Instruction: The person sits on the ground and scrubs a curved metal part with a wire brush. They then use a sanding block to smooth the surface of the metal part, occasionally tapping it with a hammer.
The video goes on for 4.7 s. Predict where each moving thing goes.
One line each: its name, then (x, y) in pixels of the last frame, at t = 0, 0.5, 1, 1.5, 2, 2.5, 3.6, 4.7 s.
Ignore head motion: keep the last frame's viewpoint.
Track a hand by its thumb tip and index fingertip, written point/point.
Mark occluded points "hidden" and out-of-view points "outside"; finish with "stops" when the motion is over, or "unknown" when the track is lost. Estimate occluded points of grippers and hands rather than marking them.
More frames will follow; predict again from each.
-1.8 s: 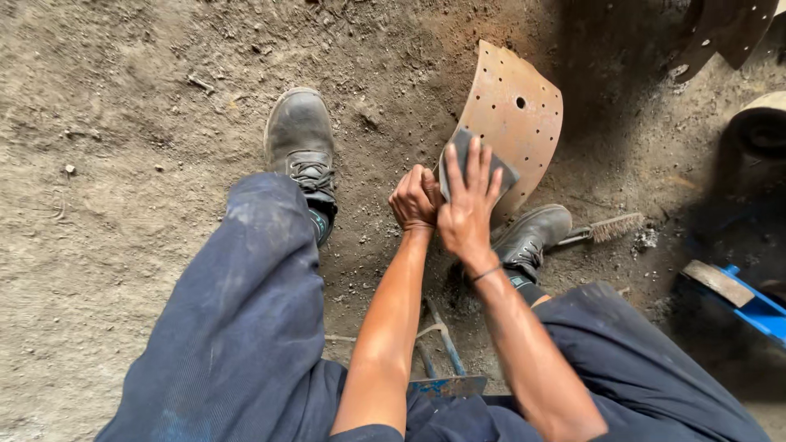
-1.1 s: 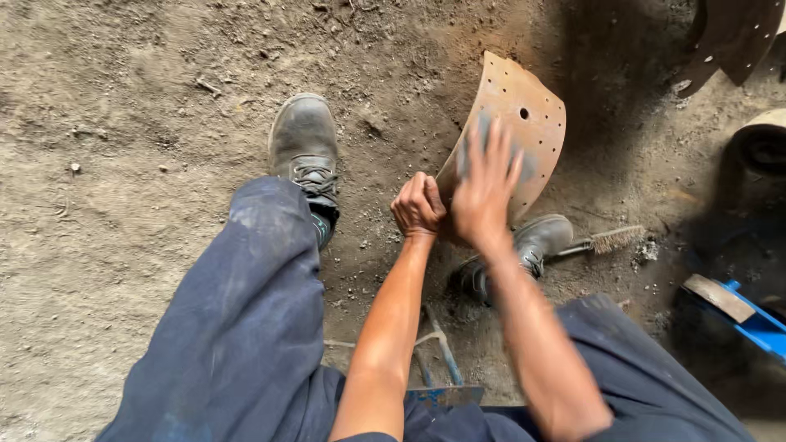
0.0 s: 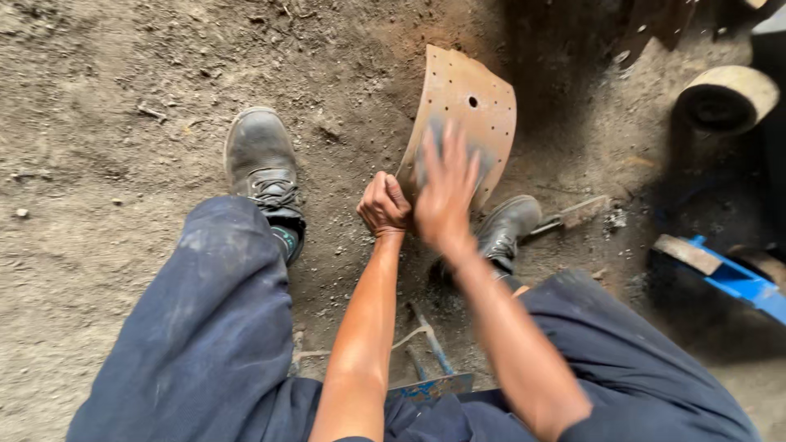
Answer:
gray sandpaper sheet: (453, 157) (467, 78) (494, 67) (478, 148) (454, 191) (488, 110) (507, 113) (470, 174)
curved rusty perforated brake shoe: (458, 133) (460, 144) (460, 139) (462, 135) (458, 130) (454, 144) (458, 148) (463, 136)
right hand: (433, 176)/(431, 128) (442, 91)/(444, 57) (472, 62)/(482, 42) (440, 162)/(458, 126) (436, 204)/(444, 157) (461, 129)/(469, 93) (475, 122)/(488, 98) (443, 188)/(452, 153)

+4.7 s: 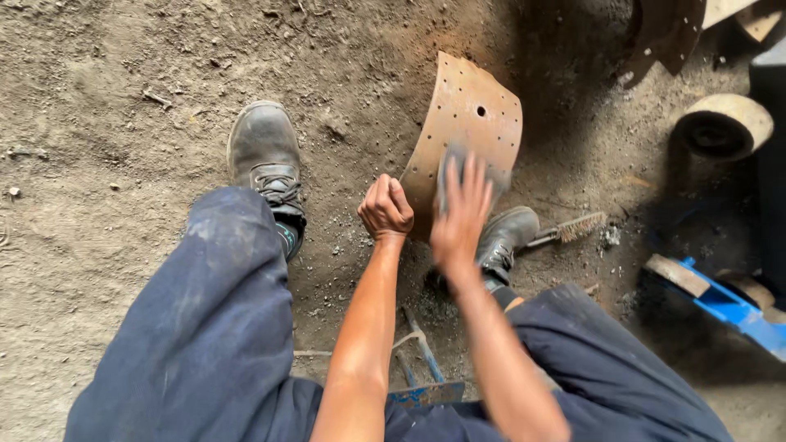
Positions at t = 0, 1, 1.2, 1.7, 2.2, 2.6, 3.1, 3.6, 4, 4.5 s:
gray sandpaper sheet: (470, 179) (494, 88) (499, 114) (458, 177) (463, 181) (490, 83) (463, 156) (461, 181) (491, 91) (496, 83)
curved rusty perforated brake shoe: (464, 141) (458, 153) (456, 153) (457, 139) (456, 143) (452, 153) (450, 144) (462, 139) (451, 151) (453, 155)
left hand: (393, 179)/(392, 189) (390, 185)/(389, 194) (387, 183)/(386, 193) (383, 178)/(382, 185) (383, 180)/(381, 191) (380, 182)/(381, 192) (377, 185)/(375, 191) (390, 180)/(389, 189) (387, 181)/(387, 188) (387, 189)/(387, 196)
right hand: (443, 192)/(453, 157) (484, 83)/(488, 75) (471, 126)/(477, 96) (428, 193)/(443, 159) (434, 192)/(455, 157) (479, 84)/(486, 67) (431, 173)/(450, 140) (433, 190)/(454, 155) (469, 101)/(481, 77) (478, 96)/(482, 78)

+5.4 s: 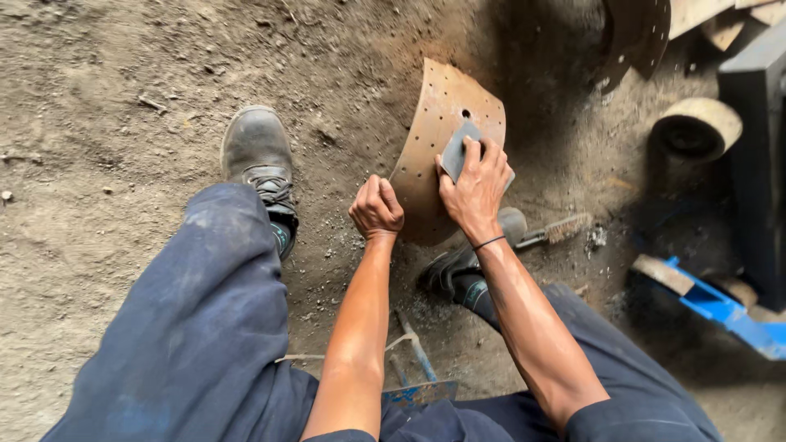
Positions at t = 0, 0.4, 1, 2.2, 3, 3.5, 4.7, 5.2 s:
gray sandpaper sheet: (473, 157) (469, 158) (485, 144) (464, 162) (461, 126) (454, 177) (427, 210) (430, 176)
curved rusty perforated brake shoe: (450, 150) (445, 153) (437, 164) (396, 148) (417, 162) (426, 158) (436, 157) (439, 153)
left hand: (383, 179)/(382, 188) (381, 184)/(379, 190) (376, 184)/(376, 188) (348, 180)/(343, 193) (352, 195)/(353, 203) (357, 189)/(358, 200) (368, 196)/(368, 203) (370, 194)/(370, 202)
right hand: (439, 166)/(468, 140) (428, 158)/(458, 122) (448, 120)/(468, 91) (425, 149)/(460, 119) (421, 115)/(439, 85) (414, 168)/(436, 134) (398, 209)/(409, 173) (399, 175)/(407, 136)

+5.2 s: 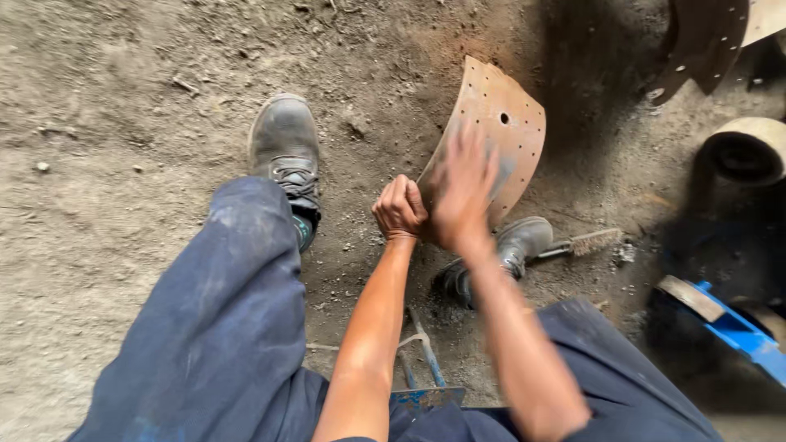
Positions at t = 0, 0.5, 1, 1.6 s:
gray sandpaper sheet: (474, 169) (496, 78) (504, 109) (500, 149)
curved rusty perforated brake shoe: (485, 147) (479, 156) (482, 154) (474, 161)
right hand: (443, 166)/(457, 128) (472, 63)/(475, 45) (471, 110)/(478, 82) (462, 140)/(477, 111)

